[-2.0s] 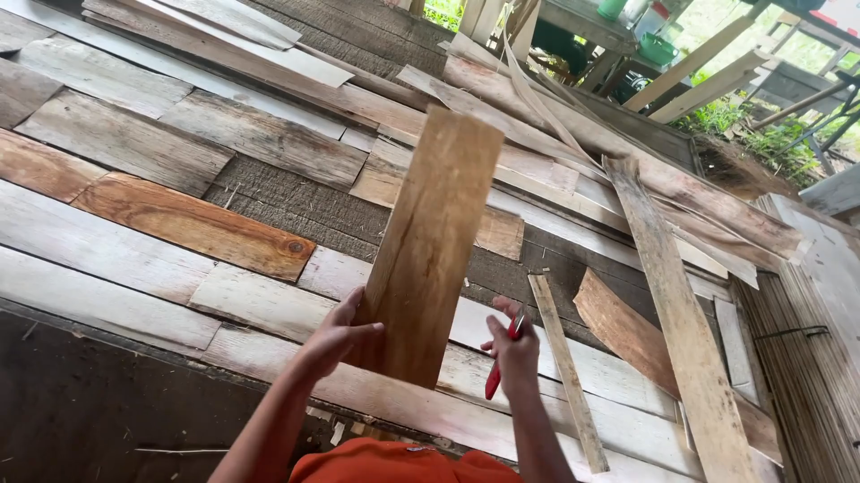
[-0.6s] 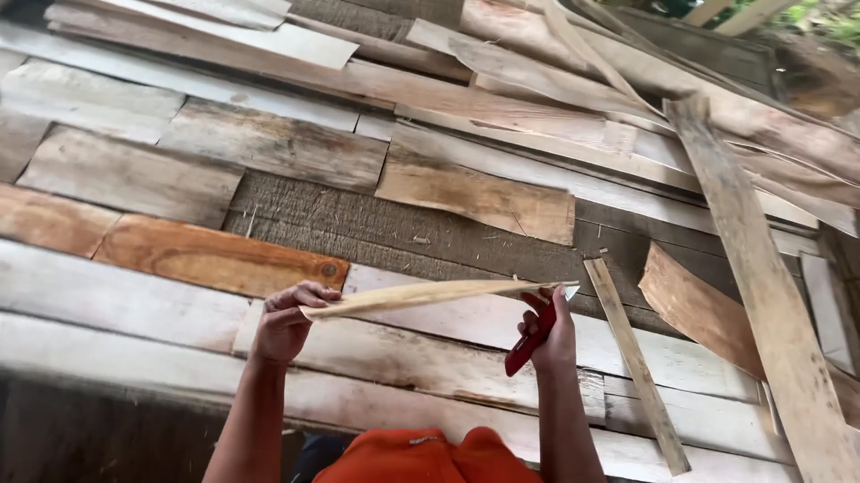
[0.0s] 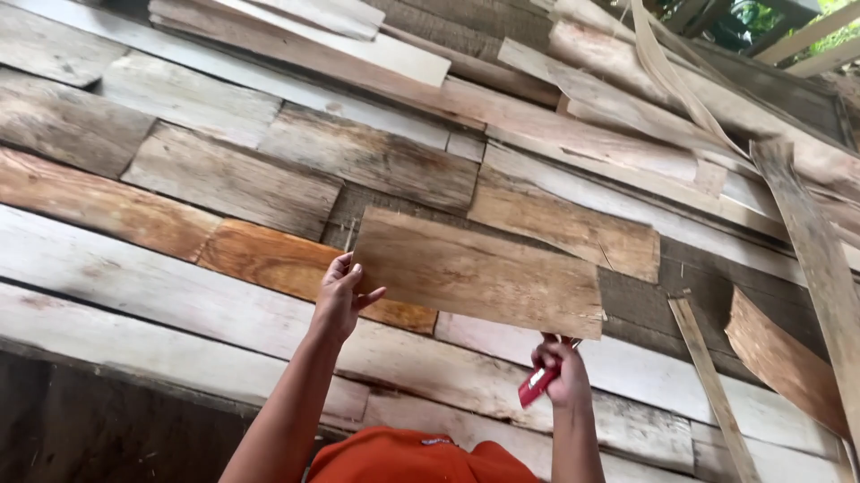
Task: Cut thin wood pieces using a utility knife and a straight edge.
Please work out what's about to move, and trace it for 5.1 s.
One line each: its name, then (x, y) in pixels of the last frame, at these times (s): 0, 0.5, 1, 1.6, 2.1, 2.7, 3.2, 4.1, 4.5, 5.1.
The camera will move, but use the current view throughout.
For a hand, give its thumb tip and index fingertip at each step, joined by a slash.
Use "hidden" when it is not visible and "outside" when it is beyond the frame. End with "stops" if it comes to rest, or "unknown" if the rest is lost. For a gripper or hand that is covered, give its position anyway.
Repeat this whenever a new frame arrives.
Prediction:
tan rectangular wood veneer sheet: (477, 272) (459, 254) (441, 238) (434, 239) (433, 245) (433, 244) (429, 241) (422, 241) stops
red utility knife: (542, 381) (510, 332) (494, 321) (540, 324) (537, 323) (537, 319) (535, 315) (531, 282) (527, 281) (520, 222)
left hand: (360, 269)/(356, 259) (318, 228)/(325, 214) (342, 223)/(344, 209) (342, 230)/(339, 211) (335, 229)/(336, 211) (334, 229)/(336, 213) (347, 226)/(334, 213) (359, 244)/(371, 216) (391, 242)/(372, 215) (447, 207)/(436, 178)
right hand: (546, 346)/(550, 347) (529, 287)/(532, 290) (510, 277)/(514, 280) (528, 283)/(541, 285) (522, 289)/(538, 289) (523, 285)/(539, 282) (519, 284)/(535, 275) (515, 285)/(524, 267) (515, 287)/(526, 272) (512, 216)/(517, 198)

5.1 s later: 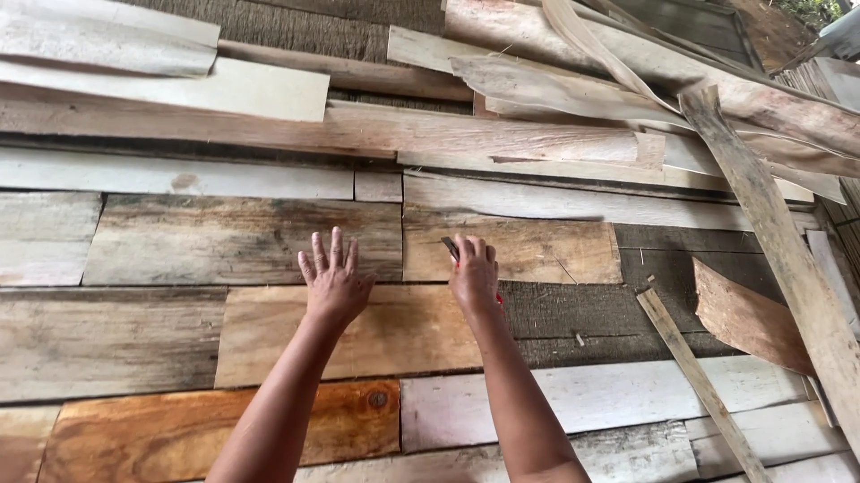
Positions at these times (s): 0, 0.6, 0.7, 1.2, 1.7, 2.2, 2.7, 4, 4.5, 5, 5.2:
red utility knife: (468, 267) (441, 239) (440, 239) (441, 241) (439, 239) (438, 241) (442, 234) (409, 282) (417, 282) (502, 331) (503, 332)
left hand: (377, 280)/(353, 243) (377, 229)/(357, 200) (378, 230)/(357, 202) (377, 234)/(358, 204) (394, 244)/(375, 216) (417, 279)/(409, 244) (416, 278)/(409, 243) (343, 258)/(319, 227) (343, 258)/(318, 227) (390, 352)/(376, 310) (390, 352)/(377, 310)
right hand: (456, 262)/(456, 239) (437, 245)/(440, 213) (437, 246)/(440, 214) (438, 247)/(440, 215) (436, 247)/(439, 215) (435, 247)/(438, 215) (437, 241)/(440, 212) (397, 290)/(405, 273) (406, 290)/(412, 270) (481, 335)/(494, 314) (482, 342)/(494, 319)

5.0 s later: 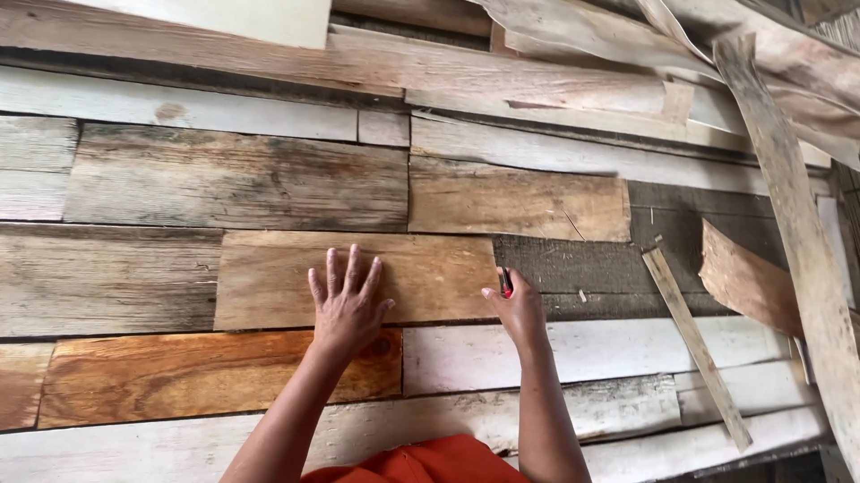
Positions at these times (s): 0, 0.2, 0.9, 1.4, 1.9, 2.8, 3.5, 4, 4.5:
red utility knife: (507, 287) (507, 289) (460, 380) (459, 390) (458, 392) (516, 323) (476, 337) (481, 336) (552, 378)
left hand: (393, 304)/(379, 261) (393, 304)/(380, 261) (395, 395)/(383, 339) (403, 400)/(402, 349) (404, 398)/(409, 357) (363, 306)/(348, 270) (361, 307)/(348, 271) (363, 304)/(346, 266) (428, 316)/(425, 277)
right hand: (485, 291)/(499, 270) (486, 297)/(498, 275) (437, 393)/(443, 347) (437, 391)/(442, 352) (437, 391)/(440, 357) (494, 313)/(503, 291) (449, 325)/(456, 292) (455, 329)/(459, 293) (538, 378)/(551, 357)

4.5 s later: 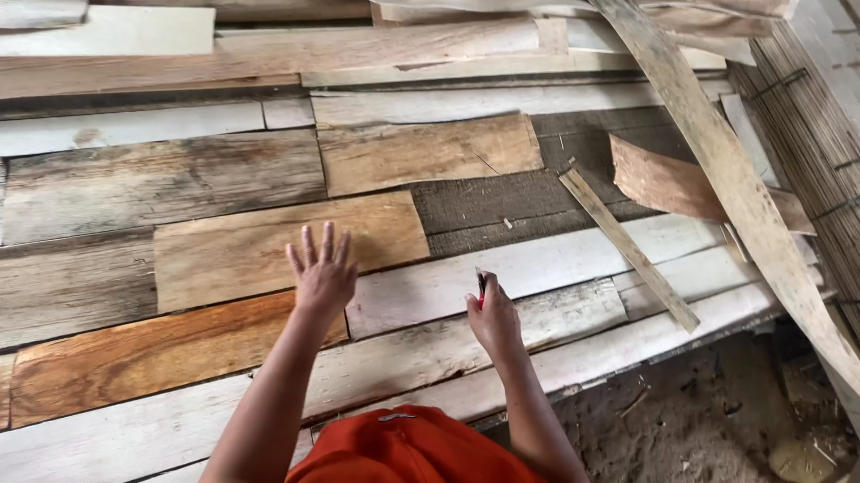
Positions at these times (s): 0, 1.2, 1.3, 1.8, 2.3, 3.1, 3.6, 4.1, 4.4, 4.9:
red utility knife: (482, 295) (653, 266) (662, 268) (526, 289) (437, 334) (439, 344) (437, 343) (436, 346) (440, 348) (438, 354)
narrow wooden straight edge strip: (629, 251) (627, 243) (630, 237) (513, 256) (418, 284) (414, 297) stops
left hand: (357, 265)/(348, 233) (437, 292)/(422, 265) (421, 287)/(404, 261) (384, 238)/(369, 211) (374, 246)/(372, 203) (394, 245)/(386, 212) (397, 247)/(387, 213) (397, 252)/(387, 214) (391, 258)/(388, 215) (390, 257)/(387, 215)
right hand: (469, 297)/(479, 278) (641, 286)/(648, 264) (645, 285)/(662, 264) (508, 301)/(521, 253) (412, 340)/(428, 282) (404, 341)/(420, 296) (406, 339)/(418, 294) (404, 345)/(418, 297) (403, 351)/(418, 300) (407, 370)/(419, 321)

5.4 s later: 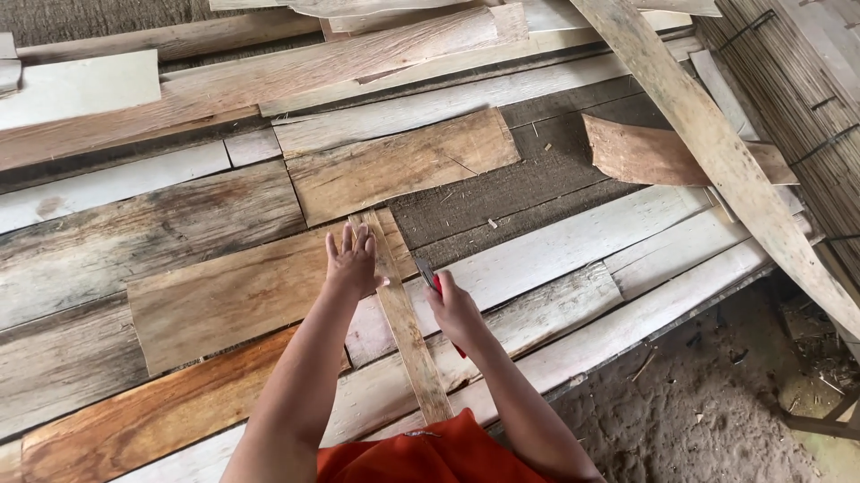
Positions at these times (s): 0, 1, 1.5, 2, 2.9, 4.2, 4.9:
red utility knife: (438, 290) (392, 241) (405, 276) (417, 307) (391, 235) (417, 307) (390, 234)
right hand: (426, 288)/(432, 284) (371, 233)/(382, 231) (395, 265)/(394, 262) (408, 305)/(407, 295) (379, 233)/(383, 228) (411, 305)/(410, 292) (378, 232)/(383, 228)

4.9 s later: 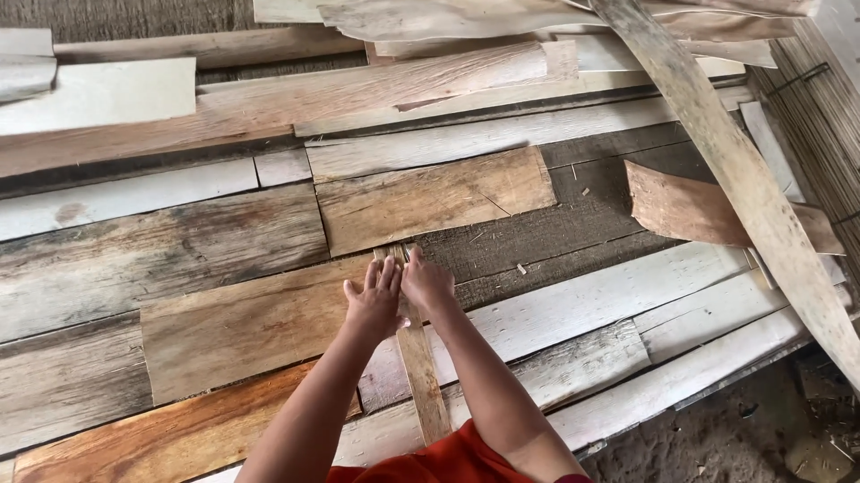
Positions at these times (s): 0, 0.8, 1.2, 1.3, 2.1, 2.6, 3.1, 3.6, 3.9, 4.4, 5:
red utility knife: (418, 272) (430, 317) (433, 335) (434, 340) (450, 371) (417, 276) (431, 320) (435, 350) (437, 356) stops
right hand: (406, 269)/(411, 264) (411, 288)/(414, 283) (415, 322)/(422, 310) (419, 327)/(423, 316) (429, 336)/(431, 324) (404, 268)/(411, 261) (415, 297)/(416, 291) (428, 344)/(427, 331) stops

